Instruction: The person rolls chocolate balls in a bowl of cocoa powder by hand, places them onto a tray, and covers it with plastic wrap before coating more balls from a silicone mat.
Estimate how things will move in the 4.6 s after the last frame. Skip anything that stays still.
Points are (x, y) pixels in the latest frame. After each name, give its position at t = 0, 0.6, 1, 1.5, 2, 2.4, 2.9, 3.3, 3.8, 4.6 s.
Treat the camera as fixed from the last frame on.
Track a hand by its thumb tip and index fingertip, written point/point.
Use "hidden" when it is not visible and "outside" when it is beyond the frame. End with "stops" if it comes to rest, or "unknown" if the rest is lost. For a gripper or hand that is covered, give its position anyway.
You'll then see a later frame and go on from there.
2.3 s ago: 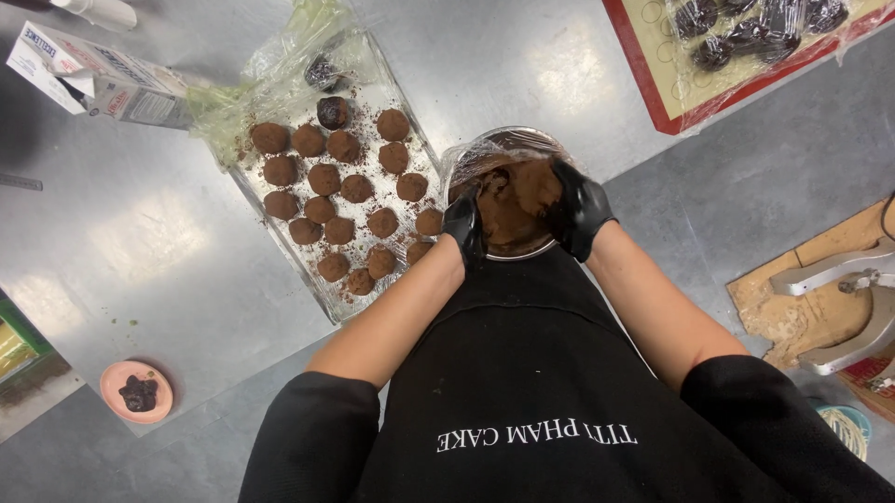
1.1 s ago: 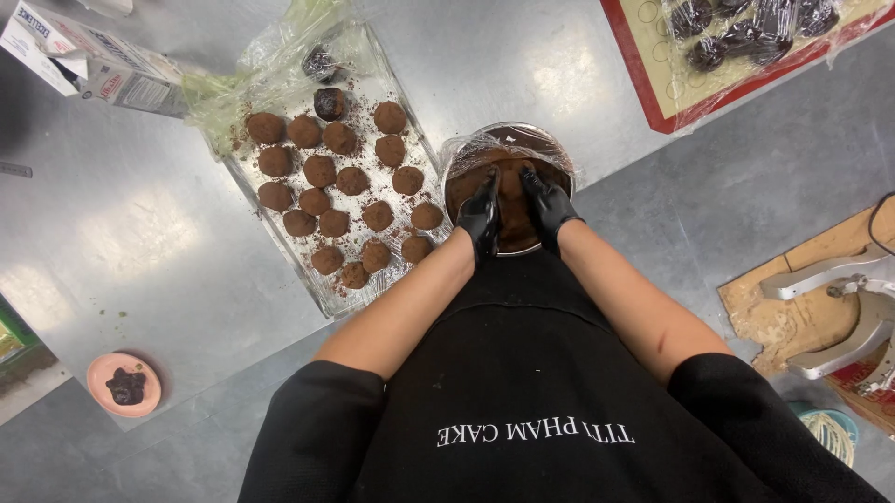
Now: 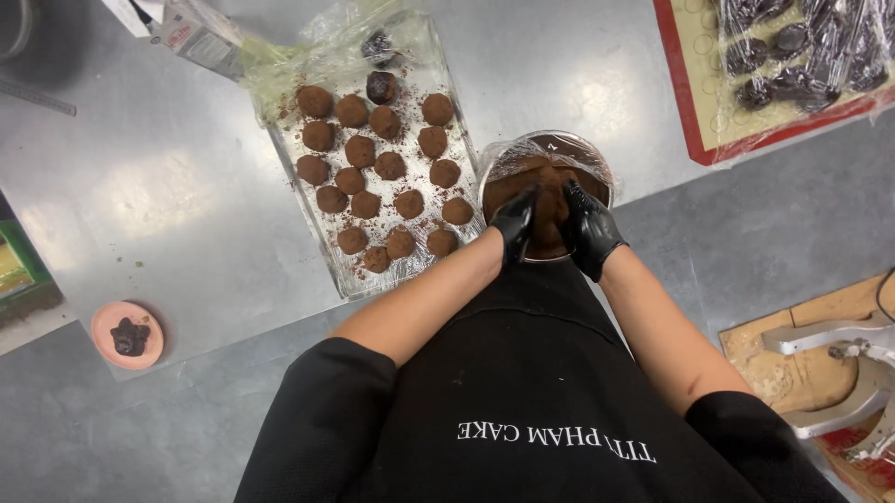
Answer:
chocolate ball: (550, 200) (412, 108) (398, 80) stops
chocolate ball: (382, 87) (382, 87) (377, 72) (357, 70) (549, 182) (533, 175) (532, 177) (525, 182) (536, 181) (536, 183)
left hand: (535, 196)/(542, 188) (385, 111)/(394, 97) (364, 84)/(375, 64) (341, 72)/(366, 56) (563, 191)/(546, 165) (523, 164)/(529, 172) (505, 168)/(517, 170) (511, 165)/(531, 175) (512, 181)/(526, 180) (531, 191)/(520, 179)
right hand: (571, 186)/(557, 191) (577, 193)/(564, 183) (573, 182)/(563, 184) (555, 173)/(538, 161) (586, 155)/(573, 160) (557, 172)/(539, 172) (543, 181)/(544, 183) (534, 177)/(529, 170) (557, 183)/(554, 200) (551, 156)/(541, 171)

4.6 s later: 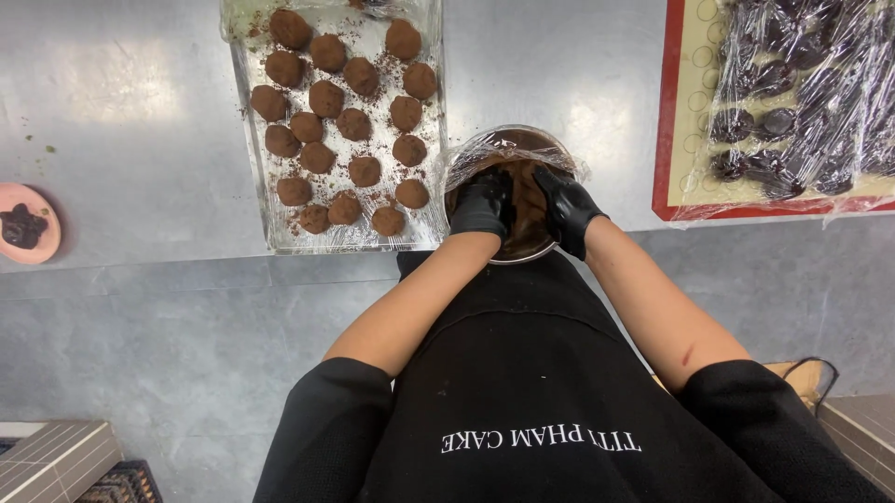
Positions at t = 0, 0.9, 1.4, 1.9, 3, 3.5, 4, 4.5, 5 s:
chocolate ball: (515, 189) (413, 162) (335, 56) hidden hidden (373, 70) stops
chocolate ball: outside outside outside outside (371, 60) (507, 184) (490, 185) (495, 180) (500, 180)
left hand: (507, 195)/(498, 181) (419, 169)/(400, 138) (308, 24)/(300, 13) (339, 17)/(325, 12) (383, 89)/(358, 60) (493, 201)/(491, 197) (476, 185)/(492, 186) (469, 174)/(488, 175) (474, 167)/(495, 169)
right hand: (536, 166)/(522, 178) (531, 174)/(515, 179) (527, 177)/(514, 182) (521, 181)/(509, 186) (526, 166)/(508, 167) (527, 170)/(517, 178) (524, 184)/(509, 185) (511, 171)/(511, 174) (513, 190)/(510, 173)

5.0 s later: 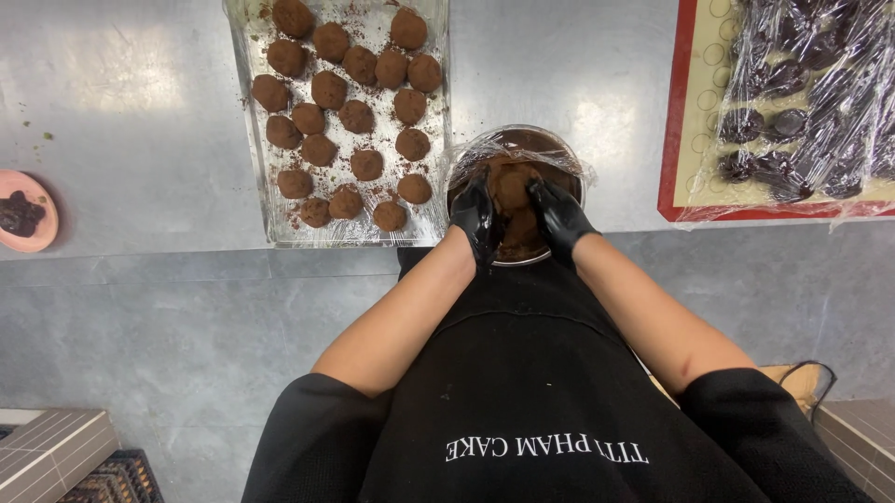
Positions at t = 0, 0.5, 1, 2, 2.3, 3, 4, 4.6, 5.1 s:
chocolate ball: (513, 186) (520, 196) (362, 110) (361, 92) stops
greenish plastic wrap: outside outside outside outside outside outside outside outside (328, 84)
left hand: (487, 171)/(507, 174) (505, 193)/(516, 191) (393, 116)/(380, 110) (474, 202)/(483, 188) (472, 194)/(480, 175) (271, 26)/(266, 19) (278, 110)/(277, 104) (262, 11)/(269, 1) (252, 217)/(267, 199)
right hand: (525, 196)/(522, 179) (557, 226)/(539, 195) (525, 203)/(527, 199) (539, 209)/(536, 194) (515, 210)/(510, 184) (429, 8)/(433, 21) (487, 106)/(501, 97) (485, 46)/(486, 47) (447, 253)/(434, 233)

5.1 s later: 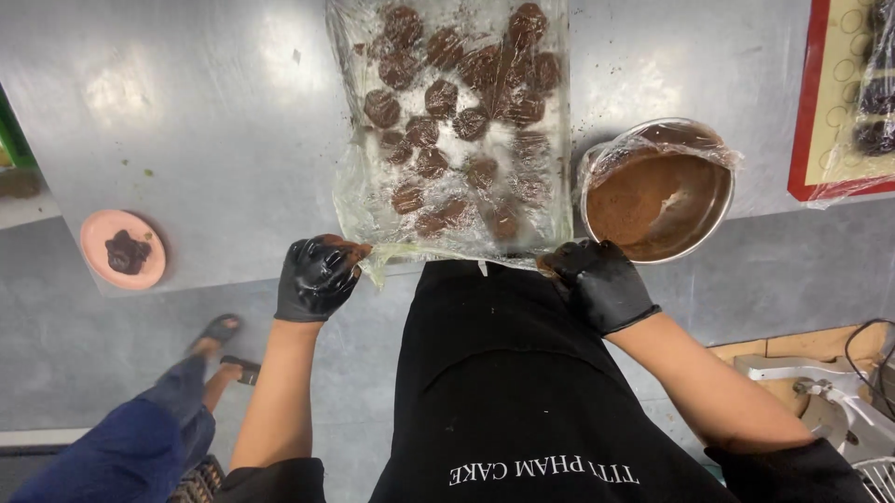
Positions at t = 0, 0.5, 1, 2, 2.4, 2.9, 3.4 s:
greenish plastic wrap: (454, 147) (458, 159) (495, 170) stops
clear plastic wrap: (867, 105) (867, 105) (867, 105) (867, 105) (867, 105) (867, 105) (827, 131)
left hand: (355, 261)/(371, 246) (379, 296)/(387, 285) (452, 234)/(454, 208) outside unknown
right hand: (557, 279)/(542, 260) (560, 272)/(560, 253) (674, 246)/(649, 262) (660, 186)/(638, 212) (796, 248)/(786, 248) outside outside

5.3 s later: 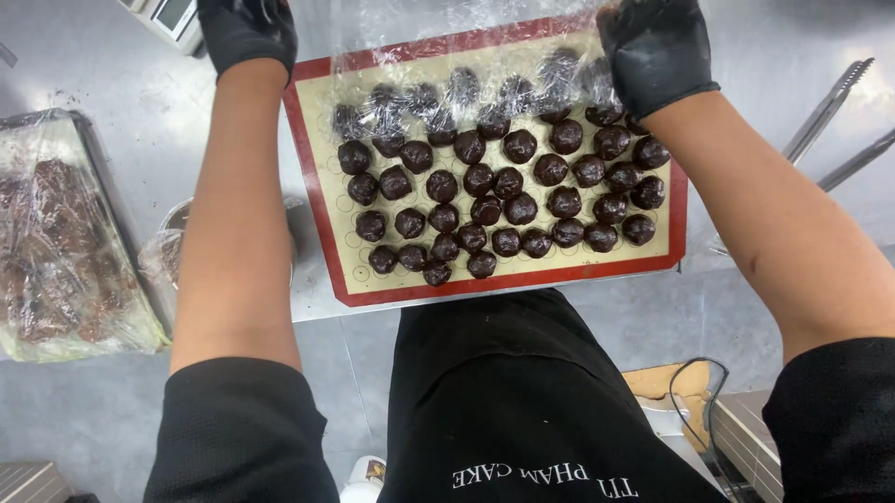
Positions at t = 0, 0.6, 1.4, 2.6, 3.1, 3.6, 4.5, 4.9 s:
clear plastic wrap: (468, 63) (489, 54) stops
chocolate ball: (383, 258) (383, 258) (376, 285) (345, 302) (230, 256) (238, 238) (234, 252) (237, 257)
left hand: outside (386, 268)/(346, 229) (380, 294)/(352, 262) (367, 304)/(344, 271) (231, 277)/(222, 257) (232, 235)/(257, 227) (204, 239)/(235, 227) (213, 244)/(248, 233)
right hand: (625, 22)/(628, 29) (453, 249)/(443, 232) (411, 277)/(410, 260) (377, 306)/(354, 282) (234, 280)/(227, 228) (247, 236)/(257, 238) (213, 245)/(253, 230) (231, 273)/(239, 234)

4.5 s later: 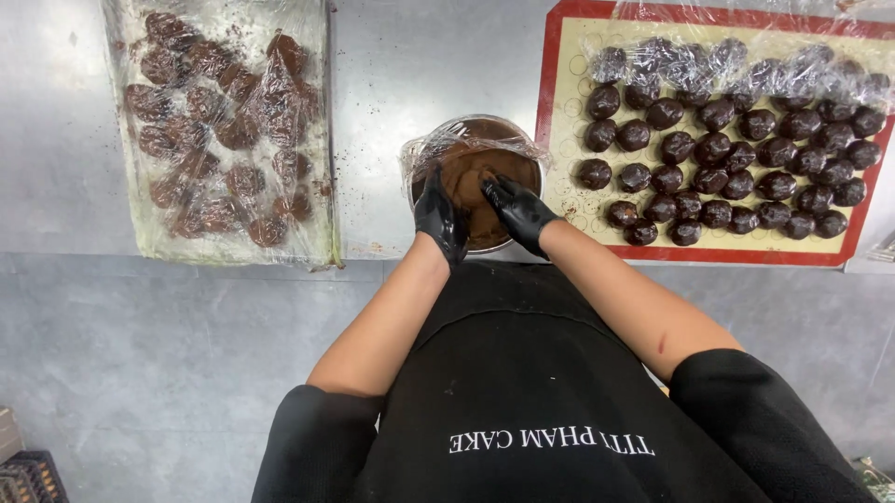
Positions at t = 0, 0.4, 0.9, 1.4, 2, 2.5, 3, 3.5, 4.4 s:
chocolate ball: (471, 189) (474, 195) (608, 230) (609, 236) hidden hidden (611, 220) stops
chocolate ball: (594, 173) (594, 173) (594, 173) (594, 173) (613, 192) (599, 197) (492, 183) (497, 192) (496, 190)
left hand: (437, 167)/(461, 164) (447, 174)/(473, 174) (505, 182)/(517, 185) (501, 196)/(507, 183) (496, 190)/(486, 177) (489, 192)/(485, 183) (474, 183)/(487, 183) (460, 179)/(479, 176) (483, 179)/(504, 179)
right hand: (484, 173)/(487, 171) (481, 208)/(486, 171) (587, 239)/(612, 201) (605, 253)/(616, 215) (603, 199)/(640, 179) (595, 202)/(632, 168) (501, 181)/(521, 183) (530, 174)/(523, 173) (500, 200)/(504, 169)

